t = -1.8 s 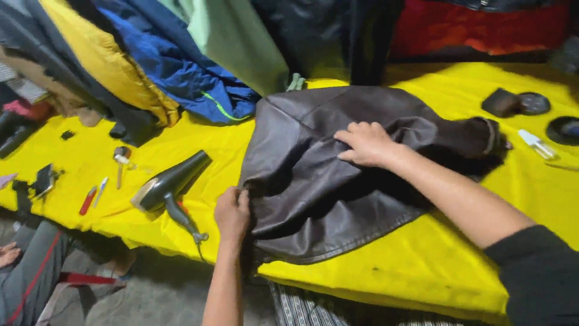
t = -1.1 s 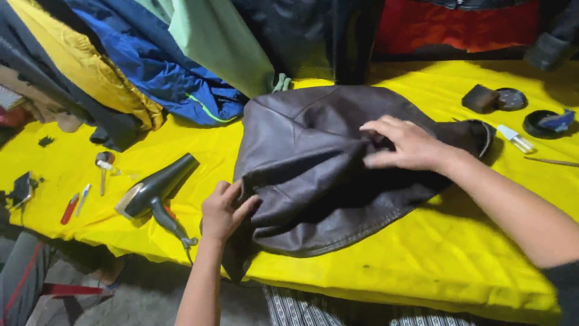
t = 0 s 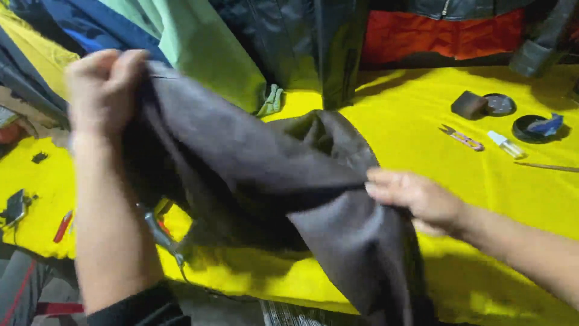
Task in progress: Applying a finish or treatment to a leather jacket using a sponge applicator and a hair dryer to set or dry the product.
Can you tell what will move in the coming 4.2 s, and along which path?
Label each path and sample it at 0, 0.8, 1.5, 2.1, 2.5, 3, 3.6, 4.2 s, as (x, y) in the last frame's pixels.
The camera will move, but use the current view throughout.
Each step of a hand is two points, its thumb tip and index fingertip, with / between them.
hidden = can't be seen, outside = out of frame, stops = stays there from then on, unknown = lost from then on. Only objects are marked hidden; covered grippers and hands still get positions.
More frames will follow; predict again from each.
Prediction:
dark brown leather jacket: (280, 181) (340, 168) (324, 172) (322, 190) (324, 199) (332, 203) stops
left hand: (142, 52)/(123, 86) (384, 86)/(365, 84) (360, 202)/(352, 167) (282, 176)/(287, 151) (290, 194)/(295, 177) (338, 195)/(333, 169) (344, 193)/(333, 167) (359, 189)/(337, 165)
right hand: (365, 194)/(352, 191) (406, 288)/(432, 292) (410, 275)/(412, 256) (417, 273)/(403, 271) (400, 320)/(390, 305) (367, 169)/(375, 166) (386, 187)/(397, 168) (395, 215)/(394, 196)

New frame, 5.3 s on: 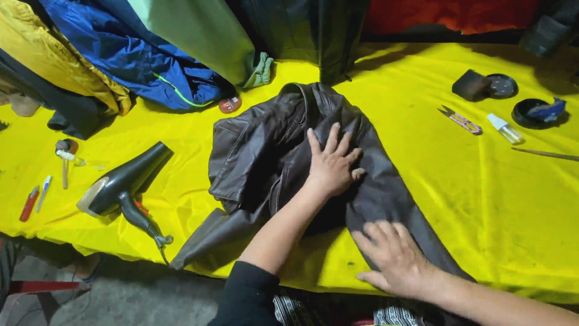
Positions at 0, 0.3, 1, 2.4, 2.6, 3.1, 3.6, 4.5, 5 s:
small blue applicator pad: (546, 110) (546, 110) (546, 110) (550, 98) (426, 136) hidden hidden (410, 231) (396, 202)
left hand: (365, 169)/(362, 147) (364, 158)/(362, 140) (360, 164)/(356, 139) (345, 191)/(338, 160) (331, 184)/(338, 163) (335, 189)/(339, 169) (342, 191)/(340, 170) (346, 202)/(343, 170) (345, 204)/(344, 170)
right hand: (358, 277)/(356, 232) (380, 242)/(379, 239) (365, 190)/(373, 159) (540, 103)/(538, 98) (428, 140)/(422, 135) (354, 242)/(350, 242) (373, 243)/(370, 240) (408, 234)/(402, 233) (397, 210)/(395, 206)

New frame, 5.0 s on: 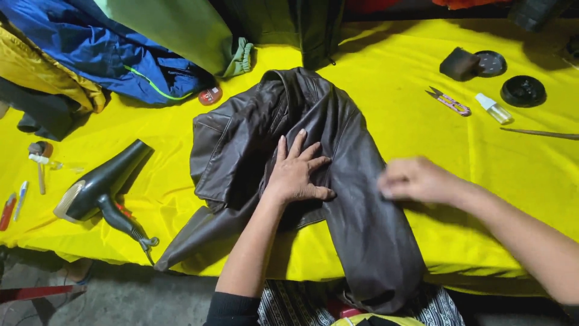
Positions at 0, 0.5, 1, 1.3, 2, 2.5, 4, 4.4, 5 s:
small blue applicator pad: (384, 192) (347, 163) (331, 168) (349, 151) (335, 179) (359, 147) (354, 152) (334, 164) (351, 191)
right hand: (386, 198)/(383, 194) (347, 166)/(345, 162) (333, 170)/(330, 167) (349, 149)/(347, 144) (338, 170)/(334, 166) (365, 146)/(357, 144) (356, 158)/(351, 151) (333, 167)/(330, 162) (355, 188)/(348, 186)

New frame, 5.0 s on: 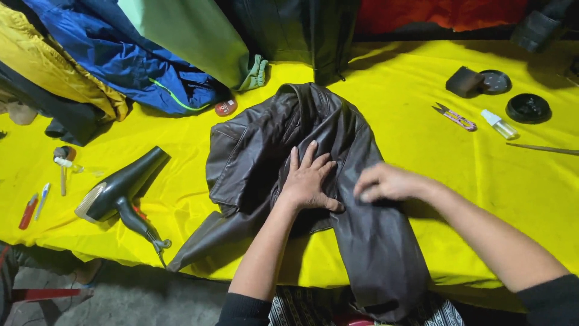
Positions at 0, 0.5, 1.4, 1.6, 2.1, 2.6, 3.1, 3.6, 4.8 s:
small blue applicator pad: (359, 198) (368, 179) (335, 227) (341, 245) (382, 220) (391, 204) (397, 176) (384, 145) (353, 175)
left hand: (342, 210)/(335, 163) (340, 209)/(335, 164) (335, 195)/(339, 177) (342, 200)/(341, 176) (337, 208)/(342, 176) (339, 206)/(342, 176) (338, 205)/(343, 176) (336, 204)/(341, 176) (337, 204)/(336, 161)
right hand: (363, 198)/(356, 195) (370, 186)/(364, 181) (349, 234)/(344, 237) (358, 243)/(349, 246) (397, 219)/(389, 226) (397, 203)/(386, 207) (401, 174)/(394, 177) (393, 143)/(383, 147) (362, 174)/(352, 175)

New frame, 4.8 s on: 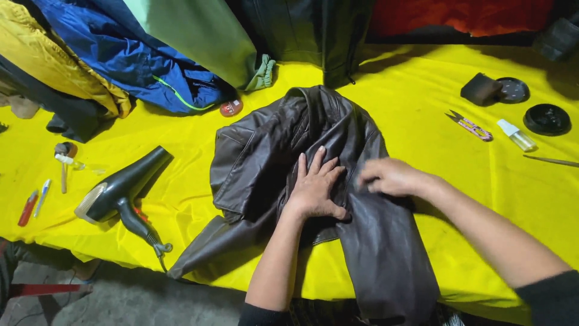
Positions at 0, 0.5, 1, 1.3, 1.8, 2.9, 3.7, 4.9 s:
small blue applicator pad: (361, 185) (370, 217) (397, 211) (401, 217) (385, 200) (471, 119) (550, 116) (550, 116)
small clear spray bottle with white cap: (517, 135) (517, 135) (517, 135) (517, 135) (517, 135) hidden (508, 128) (382, 186)
right hand: (369, 185)/(359, 185) (371, 212)/(360, 213) (405, 216)/(394, 219) (412, 216)/(401, 219) (391, 193)/(377, 193) (464, 136)/(460, 120) (508, 140)/(511, 128) (379, 186)/(363, 173)

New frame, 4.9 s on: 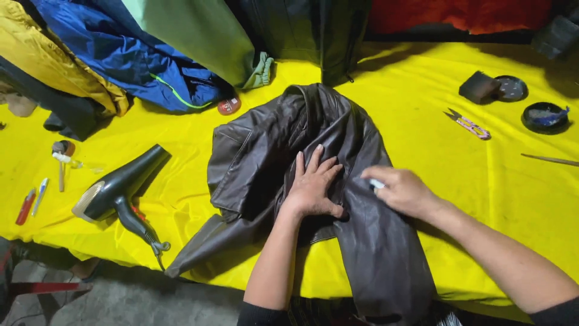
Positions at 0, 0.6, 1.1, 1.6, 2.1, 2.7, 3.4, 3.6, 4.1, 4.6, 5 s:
small clear spray bottle with white cap: (379, 186) (392, 135) (378, 148) (369, 142) (370, 184) (386, 175) (388, 236) (421, 191) (389, 206) (380, 176) (391, 178)
left hand: (343, 215)/(341, 168) (343, 216)/(341, 168) (341, 214)/(340, 166) (342, 214)/(342, 166) (343, 216)/(341, 168) (346, 220)/(350, 174) stops
right hand: (376, 186)/(360, 172) (386, 139)/(374, 122) (372, 161)/(367, 143) (370, 143)/(368, 131) (359, 194)/(351, 171) (374, 193)/(369, 168) (384, 245)/(371, 221) (409, 199)/(403, 175) (378, 212)/(365, 196) (367, 193)/(364, 166) (380, 193)/(376, 169)

